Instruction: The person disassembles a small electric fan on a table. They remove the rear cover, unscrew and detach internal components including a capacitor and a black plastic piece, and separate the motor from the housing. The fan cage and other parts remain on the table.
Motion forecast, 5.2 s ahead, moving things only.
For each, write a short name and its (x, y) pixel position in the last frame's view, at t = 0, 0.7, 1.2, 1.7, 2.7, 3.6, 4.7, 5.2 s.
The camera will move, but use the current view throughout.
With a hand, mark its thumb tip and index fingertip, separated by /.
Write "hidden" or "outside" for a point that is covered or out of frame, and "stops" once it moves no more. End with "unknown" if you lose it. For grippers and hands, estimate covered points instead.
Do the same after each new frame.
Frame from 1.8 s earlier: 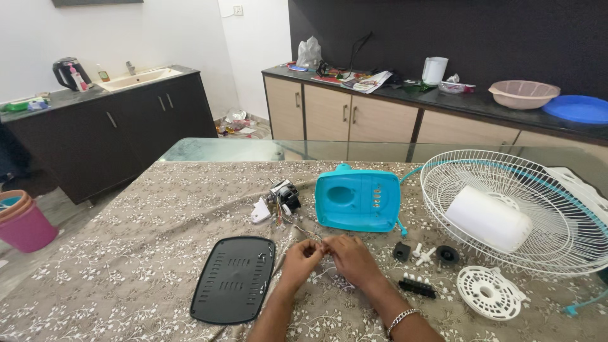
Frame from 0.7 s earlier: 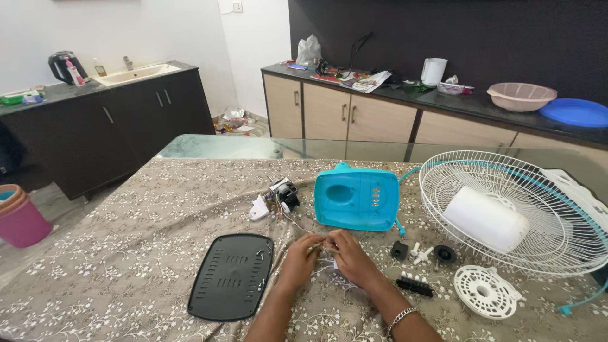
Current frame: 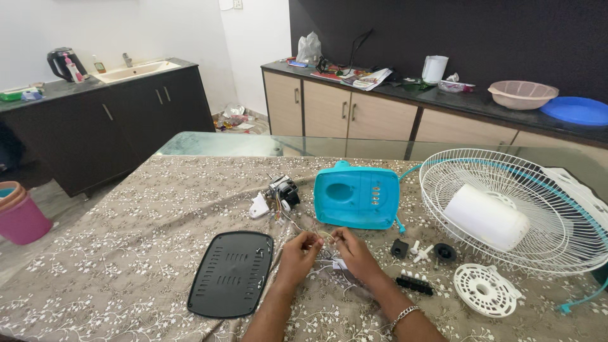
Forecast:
left hand: (321, 241)/(318, 241) (327, 251)/(325, 246) (328, 250)/(322, 249) (314, 238)/(317, 237) (306, 233)/(316, 241) (318, 238)/(329, 237) (321, 240)/(323, 233) (324, 246)/(325, 236)
right hand: (335, 241)/(331, 239) (326, 251)/(319, 237) (334, 242)/(332, 233) (333, 240)/(335, 238) (331, 250)/(325, 240) (341, 233)/(333, 232) (335, 239)/(331, 232) (335, 242)/(331, 236)

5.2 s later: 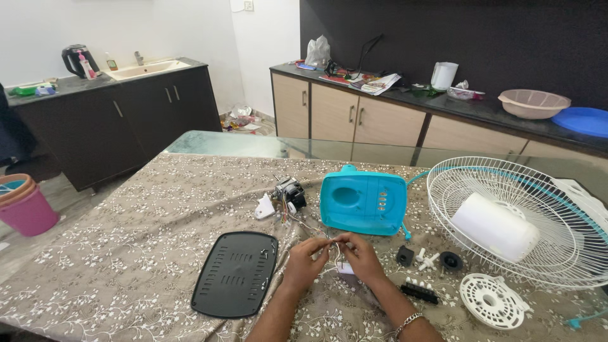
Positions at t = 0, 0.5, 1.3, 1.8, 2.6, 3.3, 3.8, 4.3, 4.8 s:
bundle of fan motor wires with white capacitor: (335, 243) (334, 245) (334, 243) (332, 244) (331, 244) (330, 245) (330, 244) (328, 247) (321, 246)
left hand: (328, 250)/(329, 240) (330, 254)/(329, 246) (329, 254)/(330, 246) (328, 255)/(328, 247) (328, 253)/(325, 245) (325, 250)/(323, 244) (323, 248)/(324, 241) (321, 250)/(319, 247) (301, 234)/(313, 245)

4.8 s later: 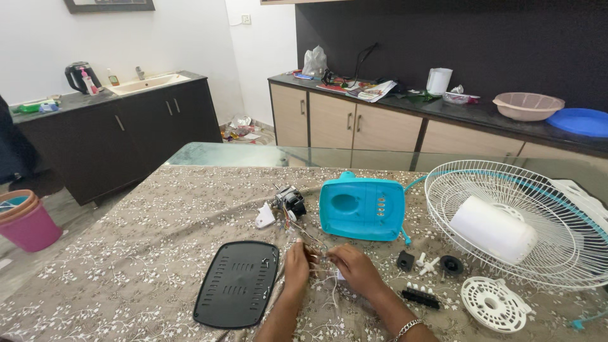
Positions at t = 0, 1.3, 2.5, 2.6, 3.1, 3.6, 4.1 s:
bundle of fan motor wires with white capacitor: (320, 254) (313, 252) (333, 249) (330, 250) (321, 244) (314, 240) (316, 246)
left hand: (300, 242)/(312, 253) (301, 239)/(303, 236) (330, 260)/(337, 253) (329, 260)/(335, 254) (311, 238)/(322, 244) (308, 225)/(318, 231) (296, 217)/(303, 221)
right hand: (334, 260)/(329, 253) (341, 259)/(346, 266) (346, 230)/(339, 240) (335, 241)/(330, 246) (331, 241)/(328, 249) (319, 241)/(321, 248) (323, 252)/(326, 262)

